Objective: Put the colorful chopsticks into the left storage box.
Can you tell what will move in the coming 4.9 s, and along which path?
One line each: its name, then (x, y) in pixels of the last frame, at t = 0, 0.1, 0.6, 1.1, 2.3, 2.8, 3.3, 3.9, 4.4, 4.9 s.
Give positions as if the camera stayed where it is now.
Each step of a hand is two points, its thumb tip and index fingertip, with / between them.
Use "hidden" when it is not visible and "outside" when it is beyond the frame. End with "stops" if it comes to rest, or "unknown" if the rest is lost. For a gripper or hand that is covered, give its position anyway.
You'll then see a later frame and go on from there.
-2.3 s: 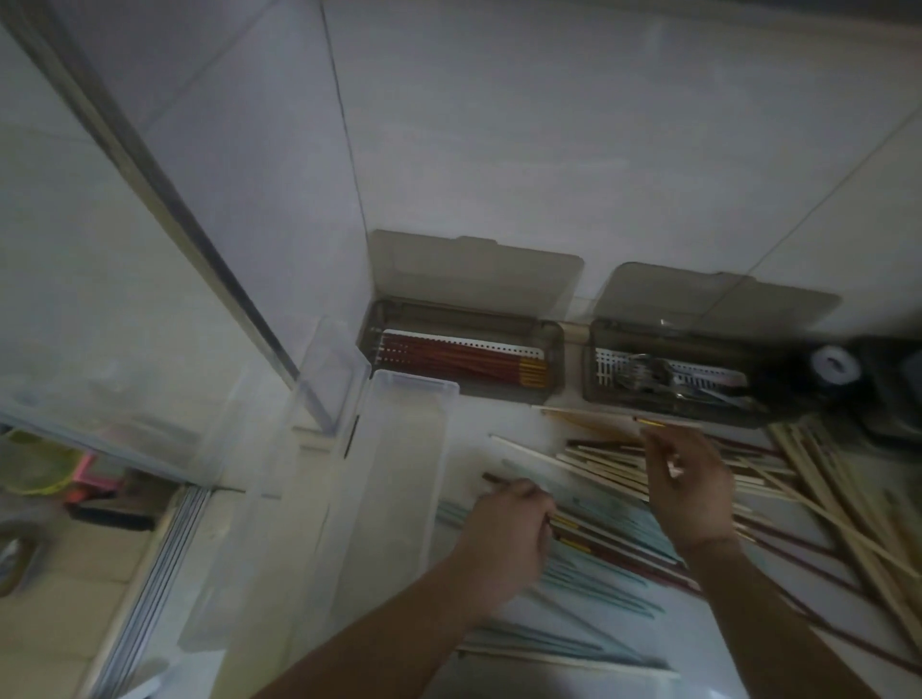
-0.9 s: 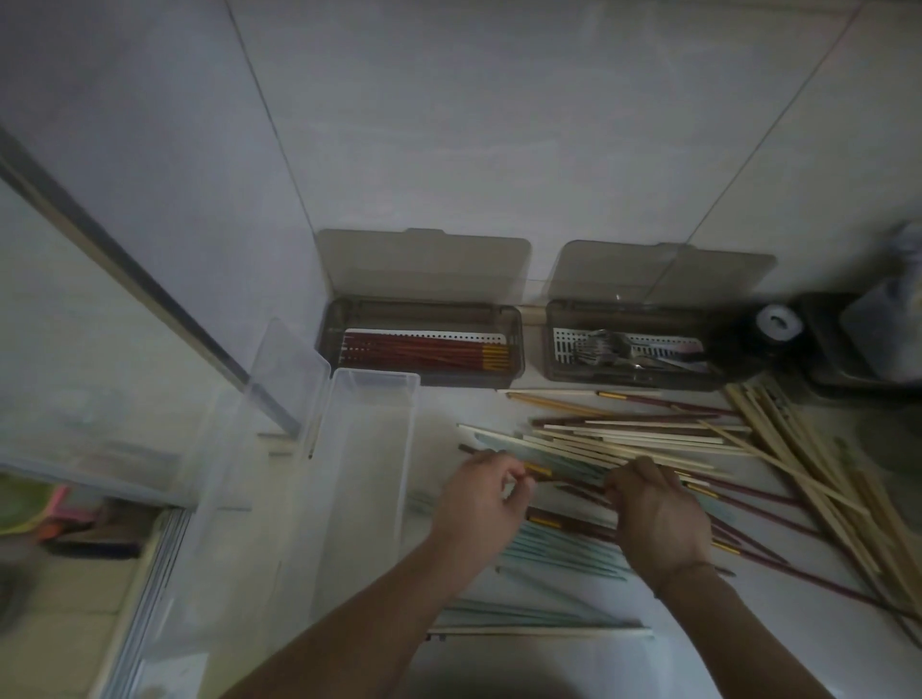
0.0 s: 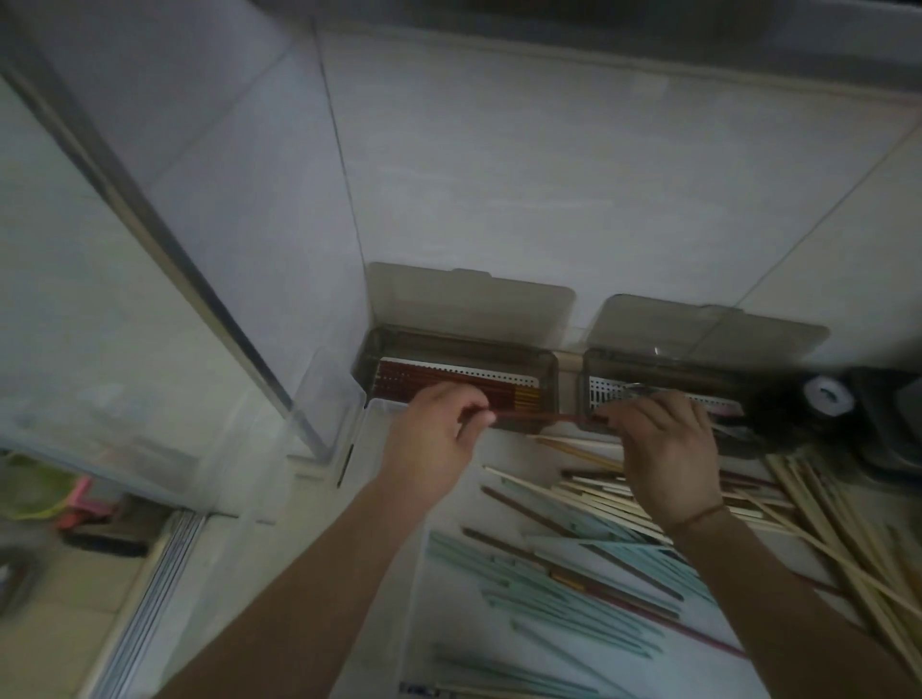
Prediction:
red chopstick with gold end: (540, 417) (525, 389) (453, 382) hidden hidden hidden hidden hidden hidden hidden
red chopstick with gold end: (648, 615) (648, 615) (648, 615) (657, 618) (680, 498) (526, 401) (458, 381) hidden hidden hidden
red chopstick with gold end: (863, 687) (863, 687) (863, 687) (863, 687) (863, 687) (863, 687) (863, 687) (863, 687) (848, 690) (868, 597)
left hand: (488, 405)/(483, 397) (465, 397)/(438, 360) (478, 451)/(461, 407) (552, 579)/(556, 588) (620, 553)/(617, 555) (534, 489)/(528, 429) (521, 488)/(509, 436) (590, 565)/(593, 521) (634, 614)/(638, 573) (750, 599)/(737, 552)
right hand: (630, 421)/(605, 408) (628, 404)/(608, 389) (512, 382)/(504, 379) (625, 563)/(622, 567) (759, 569)/(834, 542) (601, 453)/(568, 418) (542, 404)/(511, 371) (806, 568)/(784, 552) outside/(839, 685) (833, 587)/(854, 581)

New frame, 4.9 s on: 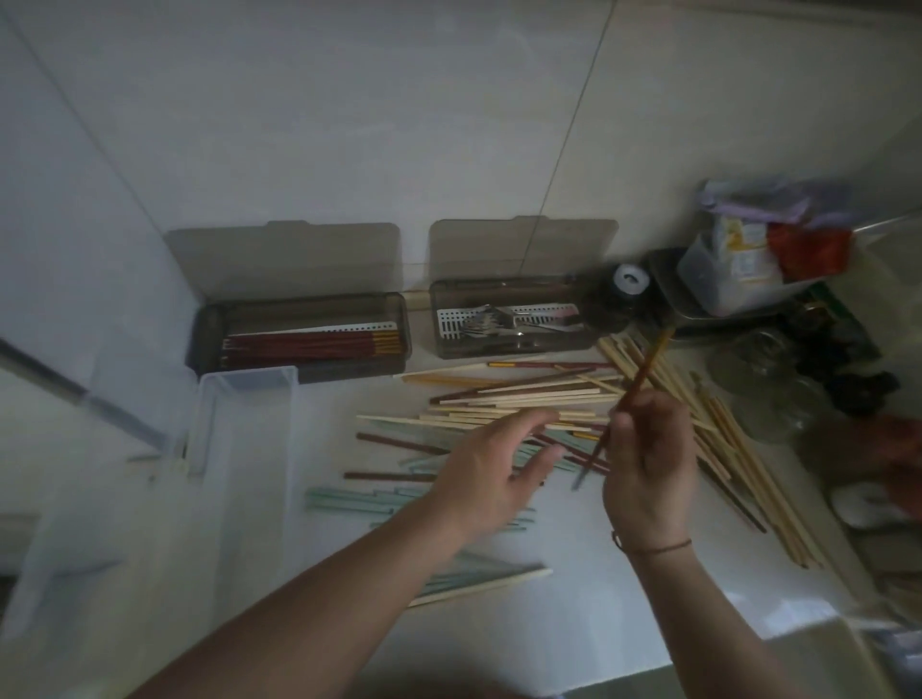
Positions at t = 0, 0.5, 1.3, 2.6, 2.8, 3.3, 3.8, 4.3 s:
red chopstick with gold end: (622, 408) (433, 375) (312, 344) hidden hidden hidden hidden hidden
red chopstick with gold end: hidden hidden hidden (573, 462) (580, 466) (515, 429) (375, 390) (469, 364)
left hand: (560, 444)/(556, 414) (371, 377)/(384, 371) (322, 388)/(323, 365) (420, 489)/(448, 467) (426, 483)/(446, 466) (496, 444)/(508, 404) (407, 383)/(414, 379) (338, 325)/(330, 290)
right hand: (615, 414)/(623, 403) (509, 372)/(505, 376) (432, 320)/(433, 304) (620, 476)/(616, 471) (635, 487)/(628, 482) (551, 464)/(552, 460) (442, 377)/(436, 353) (502, 380)/(497, 387)

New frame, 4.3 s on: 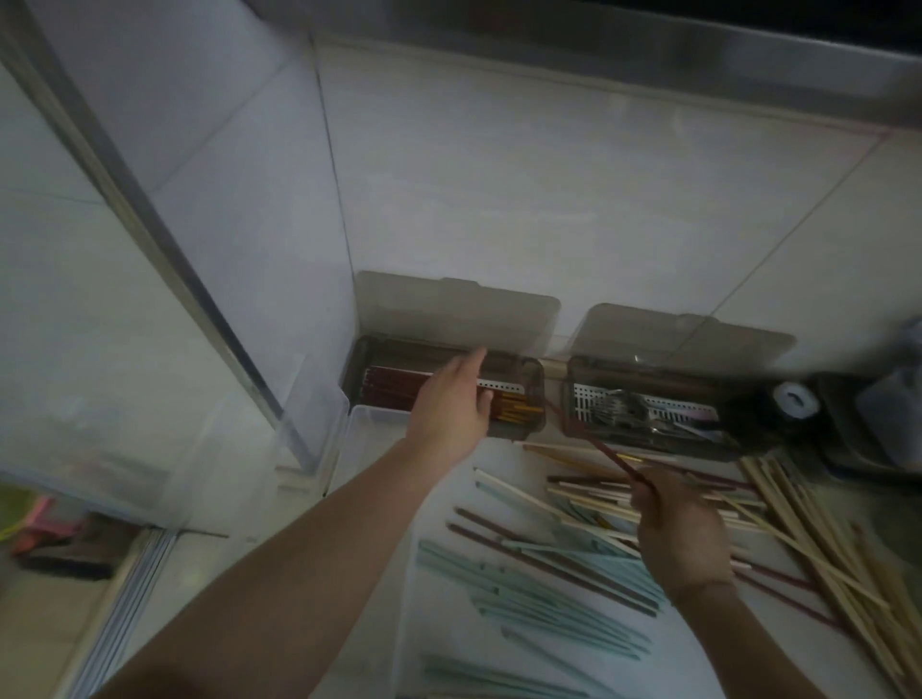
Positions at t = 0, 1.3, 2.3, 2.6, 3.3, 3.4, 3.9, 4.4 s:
red chopstick with gold end: (612, 458) (467, 397) hidden hidden hidden hidden hidden hidden
red chopstick with gold end: (778, 595) hidden (765, 581) (778, 599) (778, 501) (738, 501) (548, 449) (454, 394)
left hand: (486, 387)/(484, 351) (419, 382)/(440, 358) (569, 520)/(602, 517) (598, 569)/(609, 533) (659, 514)/(664, 497) (619, 498)/(632, 502) (476, 421)/(490, 419) (456, 444)/(448, 412)
right hand: (645, 485)/(634, 489) (531, 402)/(521, 398) (789, 592)/(781, 588) (777, 606)/(766, 595) (763, 501)/(776, 496) (749, 504)/(758, 496) (618, 472)/(607, 462) (516, 396)/(505, 394)

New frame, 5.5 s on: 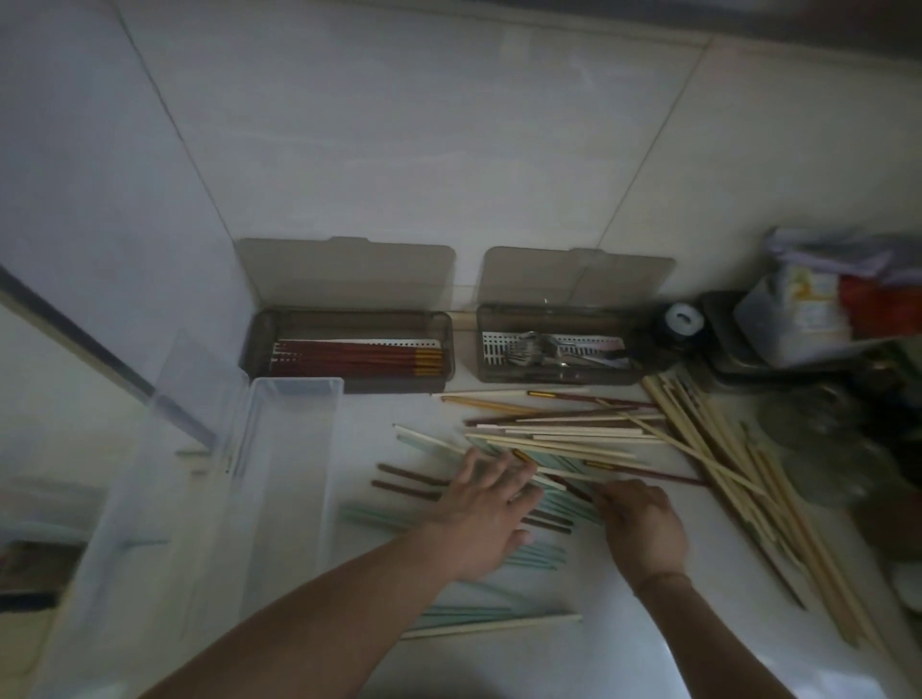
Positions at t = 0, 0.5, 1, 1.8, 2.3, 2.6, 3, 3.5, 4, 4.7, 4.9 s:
red chopstick with gold end: (579, 493) (584, 498) (646, 521) (478, 413) (391, 340) (312, 335) hidden hidden hidden hidden hidden
red chopstick with gold end: (648, 473) (648, 473) (648, 473) (648, 473) hidden hidden hidden (640, 469) (642, 476) (557, 393) (481, 390)
left hand: (529, 526)/(541, 477) (520, 542)/(537, 488) (510, 539)/(528, 481) (431, 431)/(449, 414) (376, 402)/(362, 362) (377, 412)/(366, 378) (383, 413)/(375, 381) (496, 498)/(508, 456) (498, 516)/(509, 471) (486, 416)/(492, 411) (429, 396)/(441, 384)
right hand: (606, 500)/(601, 501) (583, 489)/(580, 484) (640, 523)/(635, 510) (549, 417)/(547, 412) (496, 350)/(487, 354) (425, 335)/(417, 335) (479, 332)/(473, 327) (638, 477)/(626, 474) (635, 491)/(623, 478) (591, 381)/(595, 372) (539, 401)/(534, 386)

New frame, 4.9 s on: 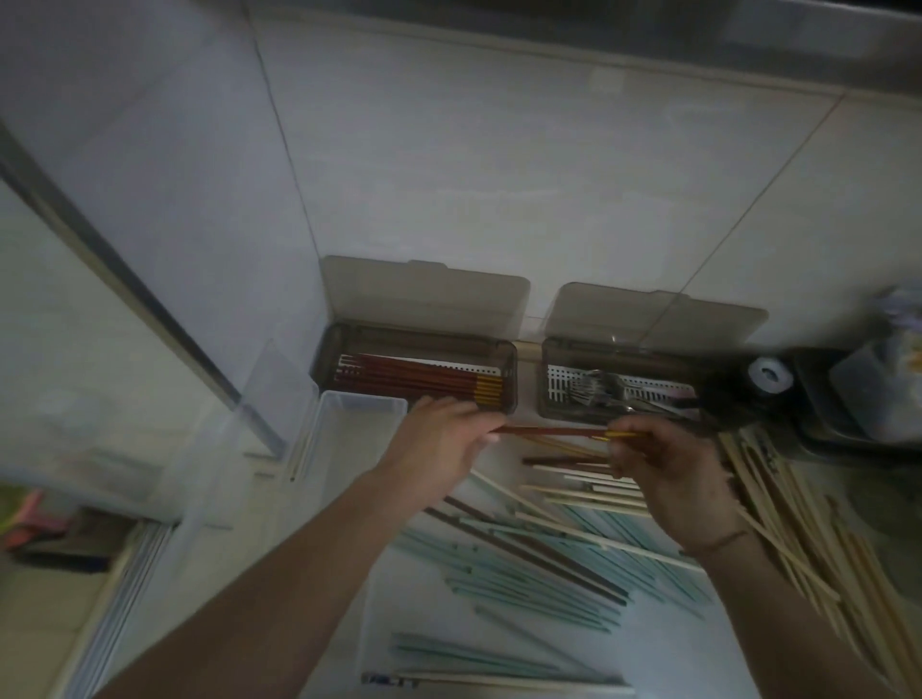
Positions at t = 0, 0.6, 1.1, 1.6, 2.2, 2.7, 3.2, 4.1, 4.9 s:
red chopstick with gold end: (547, 431) (438, 368) hidden hidden hidden hidden hidden hidden hidden
red chopstick with gold end: (658, 449) (658, 449) (658, 449) (654, 454) (640, 426) (628, 379) (612, 375) (480, 376) hidden
left hand: (494, 430)/(505, 419) (480, 436)/(466, 415) (482, 443)/(468, 407) (491, 451)/(483, 391) (489, 438)/(474, 404) (473, 395)/(458, 396) (464, 400)/(444, 396) (449, 366)/(452, 366) (459, 366)/(461, 345)
right hand: (609, 450)/(607, 435) (504, 370)/(496, 367) (546, 421)/(539, 421) (630, 438)/(622, 442) (602, 423)/(596, 416) (650, 352)/(656, 340) (646, 339)/(655, 321) (591, 405)/(598, 388) (618, 520)/(631, 481)

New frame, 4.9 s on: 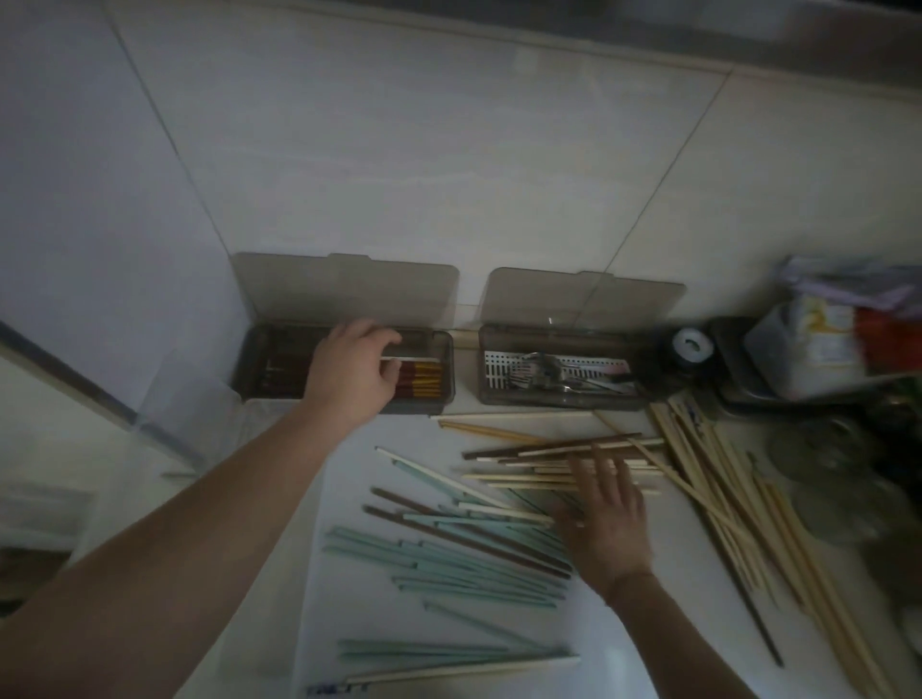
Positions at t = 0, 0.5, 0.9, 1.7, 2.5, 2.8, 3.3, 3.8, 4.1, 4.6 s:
mint green chopstick: hidden hidden hidden (435, 575) (476, 427) (458, 347) (365, 381) hidden hidden hidden
mint green chopstick: hidden hidden hidden hidden hidden hidden (406, 541) (412, 551) (407, 544) (432, 381)
left hand: (393, 361)/(394, 339) (498, 561)/(503, 513) (493, 562)/(492, 494) (485, 611)/(489, 608) (430, 446)/(430, 448) (418, 421)/(408, 423) (372, 421)/(364, 411) (362, 410)/(358, 415) (358, 426)/(352, 406) (352, 425)/(349, 410)
right hand: (560, 499)/(571, 460) (557, 559)/(573, 504) (614, 587)/(609, 570) (593, 580)/(596, 584) (524, 459)/(528, 440) (435, 372)/(425, 385) (400, 381)/(389, 380) (375, 546)/(382, 539) (365, 537)/(370, 518) (433, 353)/(429, 307)

